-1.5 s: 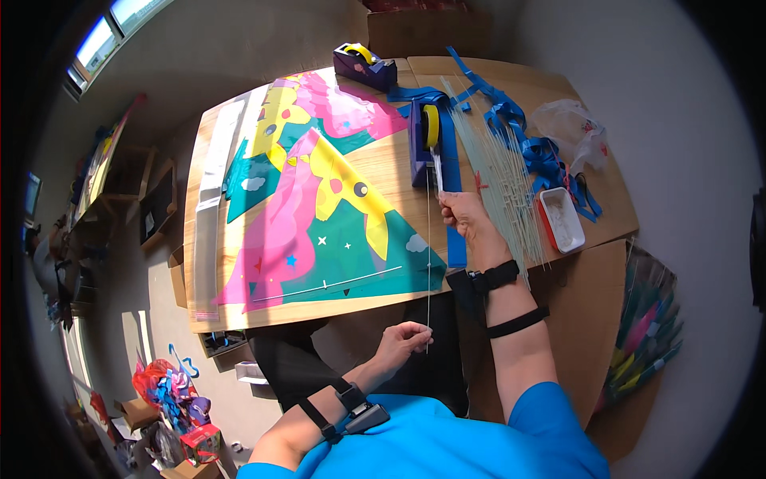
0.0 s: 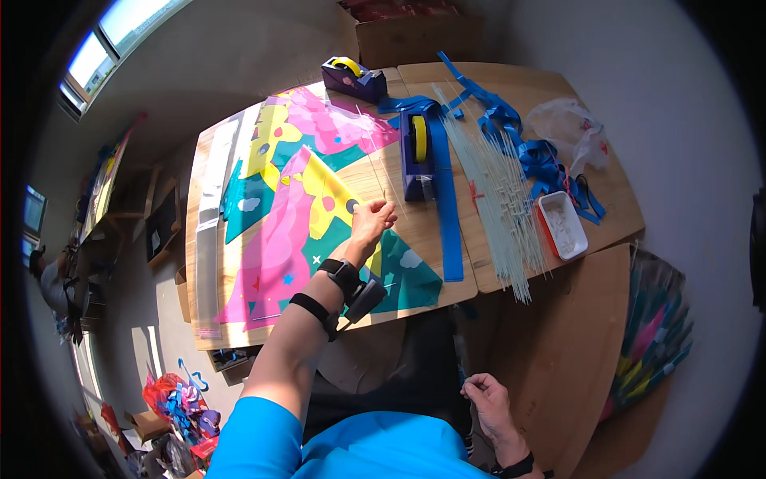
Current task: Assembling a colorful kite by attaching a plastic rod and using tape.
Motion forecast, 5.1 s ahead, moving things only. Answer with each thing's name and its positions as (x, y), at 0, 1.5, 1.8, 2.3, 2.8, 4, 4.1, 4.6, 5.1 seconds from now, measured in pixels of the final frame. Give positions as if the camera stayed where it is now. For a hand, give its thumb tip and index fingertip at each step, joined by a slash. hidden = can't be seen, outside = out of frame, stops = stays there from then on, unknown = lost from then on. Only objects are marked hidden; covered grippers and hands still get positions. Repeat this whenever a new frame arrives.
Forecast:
long strip of clear tape: (456, 323) (326, 379) (335, 383) (344, 383) (323, 358) (320, 307) stops
left hand: (396, 201)/(394, 205) (238, 377)/(240, 374) (254, 378)/(252, 376) (267, 382)/(266, 376) (238, 372)/(240, 367) (238, 324)/(242, 325) (238, 325)/(243, 326) (241, 325)/(246, 326) (247, 323)/(251, 323)
right hand: (466, 386)/(467, 381) (415, 368)/(418, 365) (428, 379)/(432, 365) (445, 371)/(449, 367) (436, 328)/(438, 328) (416, 276)/(418, 272) (414, 276)/(418, 272) (417, 278)/(421, 274) (421, 277)/(425, 273)

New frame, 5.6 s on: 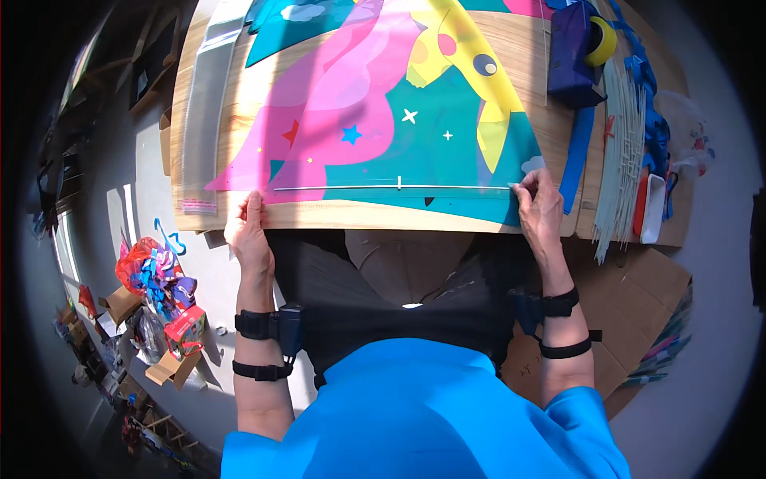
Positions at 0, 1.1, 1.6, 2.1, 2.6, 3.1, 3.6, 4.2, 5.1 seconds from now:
left hand: (254, 194)/(258, 194) (266, 190)/(266, 188) (262, 185)/(275, 183) (265, 187)/(276, 188) (256, 189)/(269, 188) (255, 191)/(266, 193) (258, 188)/(275, 190) (258, 188)/(274, 192) (257, 190)/(268, 191)

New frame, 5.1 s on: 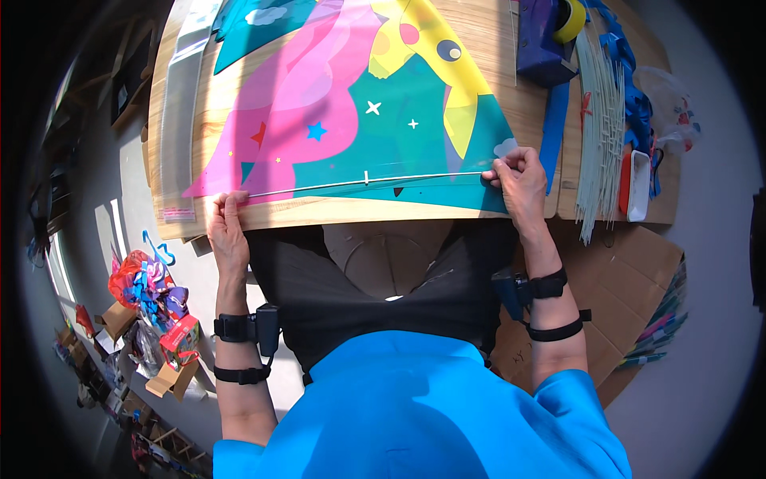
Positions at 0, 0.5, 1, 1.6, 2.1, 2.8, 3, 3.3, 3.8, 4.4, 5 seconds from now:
left hand: (231, 196)/(242, 196) (237, 196)/(238, 192) (244, 195)/(246, 194) (239, 197)/(242, 195) (234, 198)/(239, 197) (243, 197)/(244, 196) (244, 196)/(243, 196) (245, 195)/(245, 195) (244, 195)/(246, 199) (239, 194)/(225, 203) (240, 196)/(225, 205)

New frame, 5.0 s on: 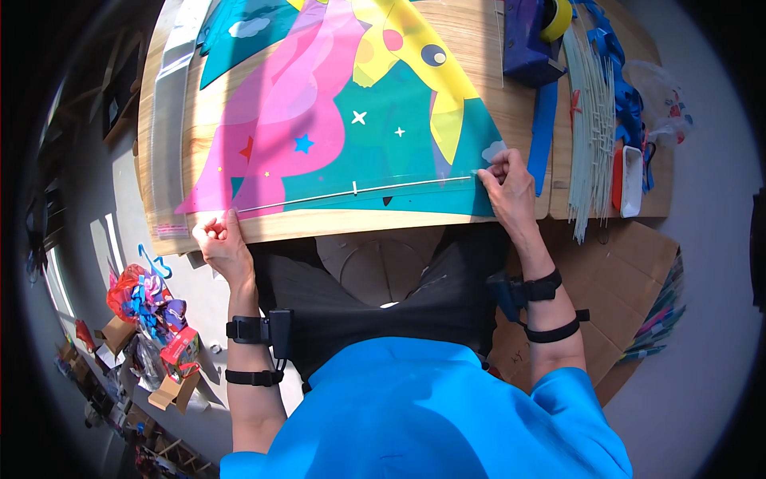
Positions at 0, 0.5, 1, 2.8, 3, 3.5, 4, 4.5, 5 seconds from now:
right hand: (482, 172)/(495, 163) (481, 173)/(493, 162) (482, 175)/(494, 163) (498, 174)/(509, 172) (404, 195)/(410, 165) (344, 223)/(353, 173) (402, 212)/(437, 171) (344, 239)/(352, 184) (438, 219)/(482, 183)

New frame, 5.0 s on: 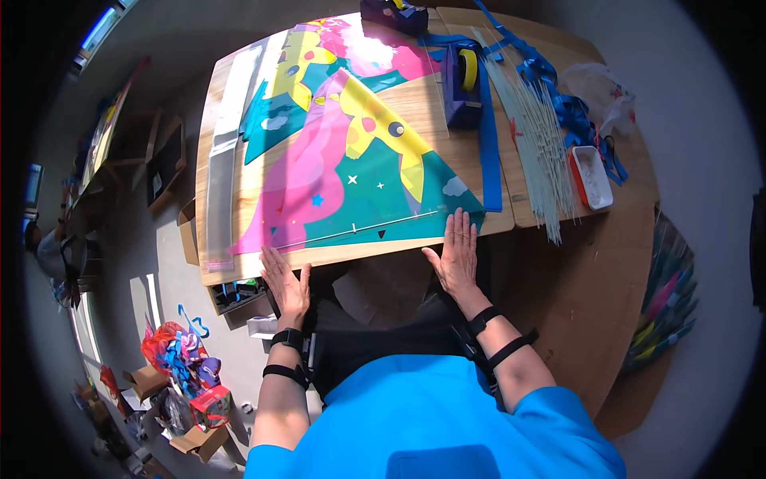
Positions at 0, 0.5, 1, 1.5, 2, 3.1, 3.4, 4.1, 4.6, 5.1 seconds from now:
short piece of clear tape: hidden hidden hidden hidden hidden (472, 113) (475, 117) (380, 216) (368, 223) (369, 228)
right hand: (425, 250)/(451, 214) (335, 275)/(330, 231) unknown

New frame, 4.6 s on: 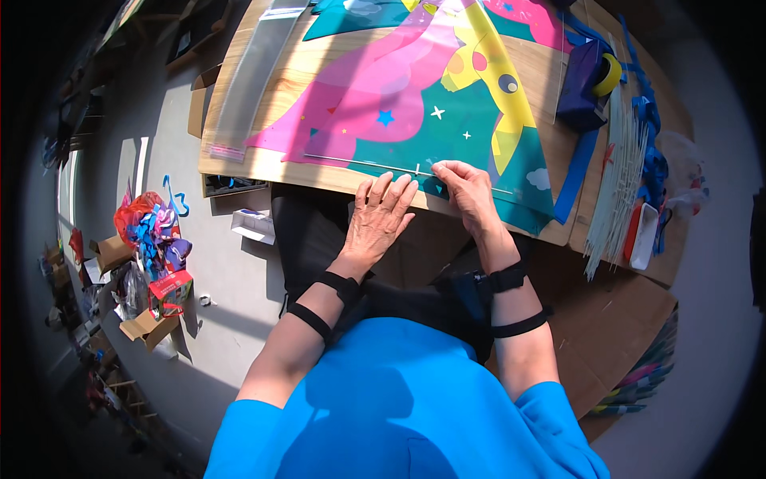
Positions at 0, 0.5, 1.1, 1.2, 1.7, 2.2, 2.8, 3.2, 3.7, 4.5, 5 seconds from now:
short piece of clear tape: hidden hidden hidden hidden hidden hidden hidden (588, 103) (584, 144) (489, 133) (414, 166)
left hand: (407, 216)/(416, 182) (396, 215)/(415, 180) (396, 214)/(420, 179) (396, 215)/(420, 179) (402, 210)/(421, 178) (399, 211)/(418, 179) (376, 216)/(377, 170) (378, 219)/(376, 173) (378, 219)/(377, 171) (377, 215)/(384, 176) (383, 215)/(398, 181)
right hand: (437, 167)/(434, 171) (434, 168)/(432, 171) (434, 166)/(433, 169) (434, 167)/(433, 170) (434, 168)/(438, 167) (432, 159)/(456, 153) (580, 133)/(583, 134) (594, 101)/(588, 108) (588, 138)/(581, 138) (495, 144)/(488, 145) (421, 166)/(419, 168)

